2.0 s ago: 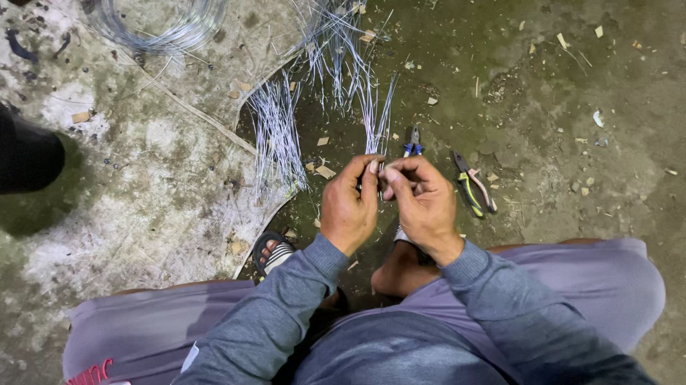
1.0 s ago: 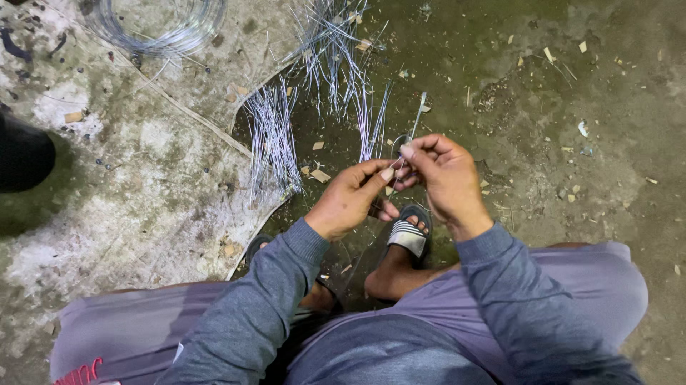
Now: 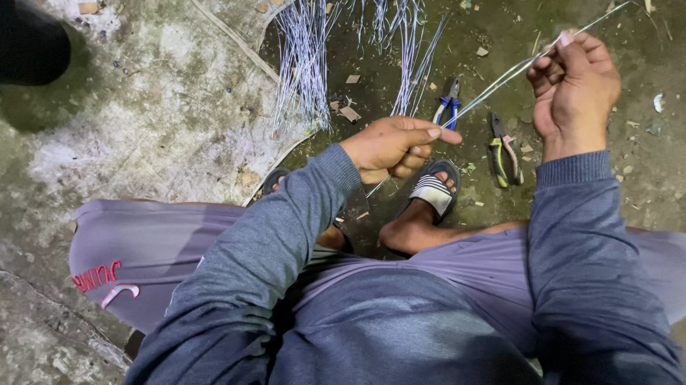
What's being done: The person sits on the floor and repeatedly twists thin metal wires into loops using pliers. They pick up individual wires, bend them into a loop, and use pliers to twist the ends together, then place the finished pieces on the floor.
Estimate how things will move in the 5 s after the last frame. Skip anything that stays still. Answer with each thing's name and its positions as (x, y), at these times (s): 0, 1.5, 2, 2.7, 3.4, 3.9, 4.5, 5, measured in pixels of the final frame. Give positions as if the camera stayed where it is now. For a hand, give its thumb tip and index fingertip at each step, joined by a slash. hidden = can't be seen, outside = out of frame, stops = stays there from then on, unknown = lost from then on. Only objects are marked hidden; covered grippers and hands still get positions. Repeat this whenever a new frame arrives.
thin metal wire bunch with loop: (477, 99) (397, 115) (507, 80) (486, 111) (445, 128) (455, 130) (449, 131) (441, 126)
left hand: (435, 134)/(457, 141) (398, 93)/(426, 87) (426, 149)/(439, 163) (389, 150)/(399, 152) (444, 137)/(446, 129) (447, 137)/(450, 125) (442, 136)/(445, 126) (431, 130)/(433, 120)
right hand: (567, 34)/(572, 35) (393, 175)/(408, 152) (580, 61)/(555, 41) (547, 89)/(545, 90) (461, 124)/(456, 127) (508, 109)/(486, 109) (491, 121)/(477, 117) (444, 159)/(442, 143)

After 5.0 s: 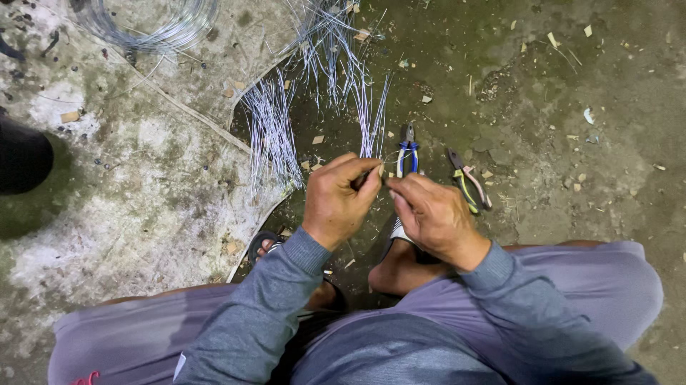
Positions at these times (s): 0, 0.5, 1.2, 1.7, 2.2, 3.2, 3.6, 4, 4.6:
thin metal wire bunch with loop: (386, 166) (406, 192) (405, 198) (394, 182) (392, 182) (395, 182) (398, 194) (393, 181) (392, 190)
left hand: (378, 171)/(378, 162) (397, 200)/(402, 193) (395, 203)/(398, 198) (383, 189)/(384, 182) (386, 184)/(381, 180) (386, 188)/(386, 183) (390, 198)/(392, 194) (385, 186)/(383, 181) (382, 195)/(381, 190)
right hand: (396, 194)/(390, 180) (413, 174)/(404, 172) (413, 181)/(405, 180) (415, 200)/(407, 196) (400, 203)/(391, 201) (413, 194)/(408, 189) (404, 192)/(395, 192) (407, 194)/(400, 193) (419, 177)/(407, 182)

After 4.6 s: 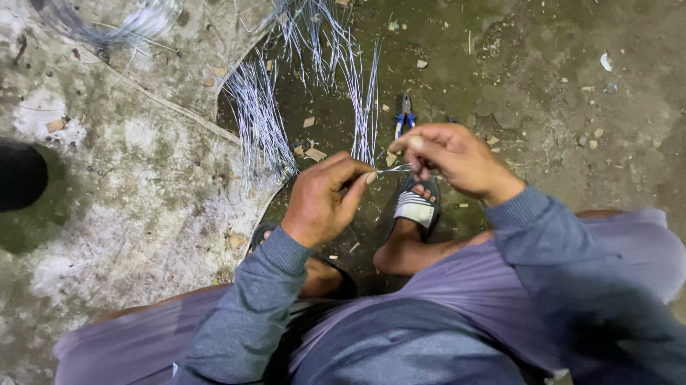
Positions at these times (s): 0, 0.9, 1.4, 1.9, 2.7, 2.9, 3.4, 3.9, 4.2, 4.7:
thin metal wire bunch with loop: (382, 171) (343, 163) (329, 127) (315, 115) (308, 120) (332, 136) (351, 162) (352, 165) (355, 166) (357, 169)
blue and white handled pliers: (405, 117) (405, 117) (405, 117) (397, 113) (334, 132) (332, 162) (337, 171) (340, 173) stops
left hand: (370, 179)/(368, 174) (367, 174)/(366, 179) (352, 165)/(352, 166) (329, 160)/(321, 149) (330, 151)/(328, 133) (346, 159)/(345, 143) (363, 169)/(369, 173) (363, 171)/(366, 180) (363, 172)/(363, 186) (365, 176)/(371, 176)
right hand: (410, 153)/(399, 160) (368, 187)/(370, 184) (405, 141)/(428, 131) (398, 147)/(429, 126) (410, 130)/(401, 121) (408, 157)/(403, 140) (404, 159)/(405, 142) (406, 158)/(412, 149) (407, 158)/(412, 148) (402, 156)/(413, 149)

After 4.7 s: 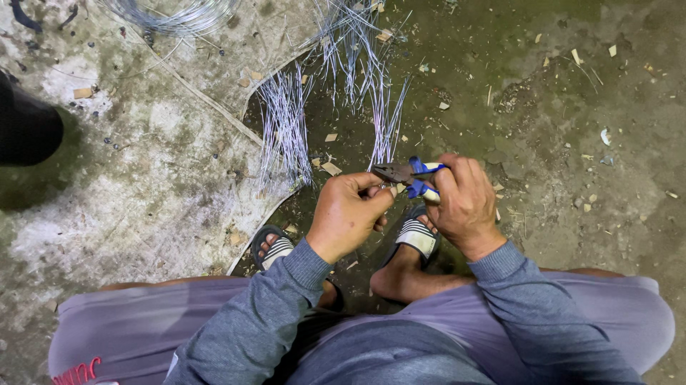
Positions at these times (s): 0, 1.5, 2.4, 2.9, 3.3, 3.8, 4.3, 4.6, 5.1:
thin metal wire bunch with loop: (386, 185) (431, 108) (420, 110) (423, 109) (424, 111) (419, 96) (373, 104) (377, 108) (375, 111)
blue and white handled pliers: (415, 178) (417, 194) (417, 198) (419, 198) (420, 197) (420, 199) (429, 171) (433, 165) (419, 175)
left hand: (393, 193)/(397, 195) (376, 181)/(374, 172) (383, 175)/(383, 177) (380, 177)/(390, 187) (379, 178)/(391, 188) (375, 182)/(387, 192) (392, 176)/(402, 164) (400, 173)/(406, 170) (388, 167)/(399, 165)
right hand: (426, 183)/(439, 179) (409, 210)/(408, 199) (410, 212)/(413, 202) (409, 210)/(414, 206) (409, 210)/(410, 201) (409, 211)/(411, 202) (410, 192)/(410, 188) (418, 189)/(421, 190) (404, 194)/(408, 191)

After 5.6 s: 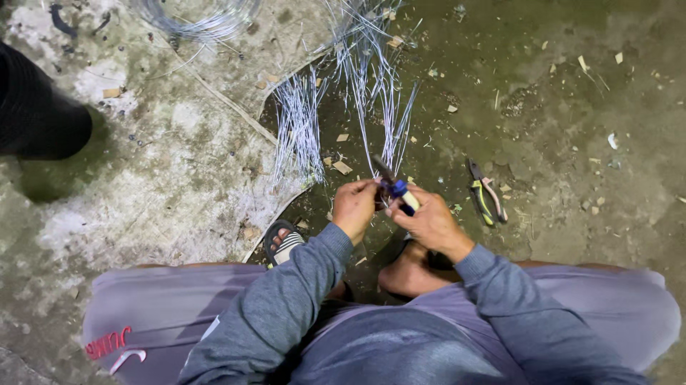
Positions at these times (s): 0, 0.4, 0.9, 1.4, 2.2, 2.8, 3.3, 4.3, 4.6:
thin metal wire bunch with loop: (366, 144) (341, 178) (376, 167) (373, 91) hidden hidden hidden hidden hidden
blue and white handled pliers: (398, 187) (396, 226) (418, 196) (448, 189) (458, 175) stops
thin metal wire bunch with loop: hidden hidden hidden hidden hidden hidden hidden (339, 186) (358, 180)
left hand: (376, 181)/(385, 184) (329, 159)/(335, 160) (386, 182)/(393, 184) (379, 111)/(366, 105) (299, 184)/(282, 172) (293, 198)/(291, 192) (287, 200)/(283, 199) (336, 182)/(315, 133) (356, 191)/(348, 144)
right hand: (390, 213)/(391, 210) (398, 249)/(402, 241) (407, 219)/(409, 220) (436, 201)/(432, 211) (427, 201)/(436, 192) (381, 224)/(372, 217) (342, 252)/(330, 242) (352, 192)/(352, 184) (373, 181)/(367, 170)

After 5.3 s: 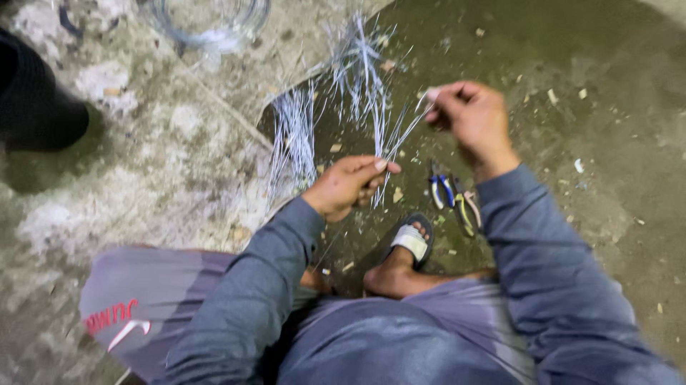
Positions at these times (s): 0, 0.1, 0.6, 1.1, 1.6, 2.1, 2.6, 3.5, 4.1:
thin metal wire bunch with loop: (401, 139) (407, 134) (422, 126) (427, 123) (420, 128) (423, 128) (423, 127) (435, 155) (422, 171)
left hand: (383, 165)/(398, 173) (384, 165)/(399, 173) (385, 165)/(402, 175) (384, 167)/(398, 178) (382, 167)/(396, 179) (384, 169)/(399, 181) (383, 171)/(395, 183) (388, 194)/(386, 199) (412, 185)/(423, 162)
right hand: (435, 93)/(434, 95) (451, 77)/(452, 81) (487, 53)/(487, 59) (510, 46)/(498, 67) (488, 60)/(483, 67) (495, 51)/(494, 65) (496, 47)/(496, 62) (476, 132)/(471, 134) (429, 176)/(426, 180)

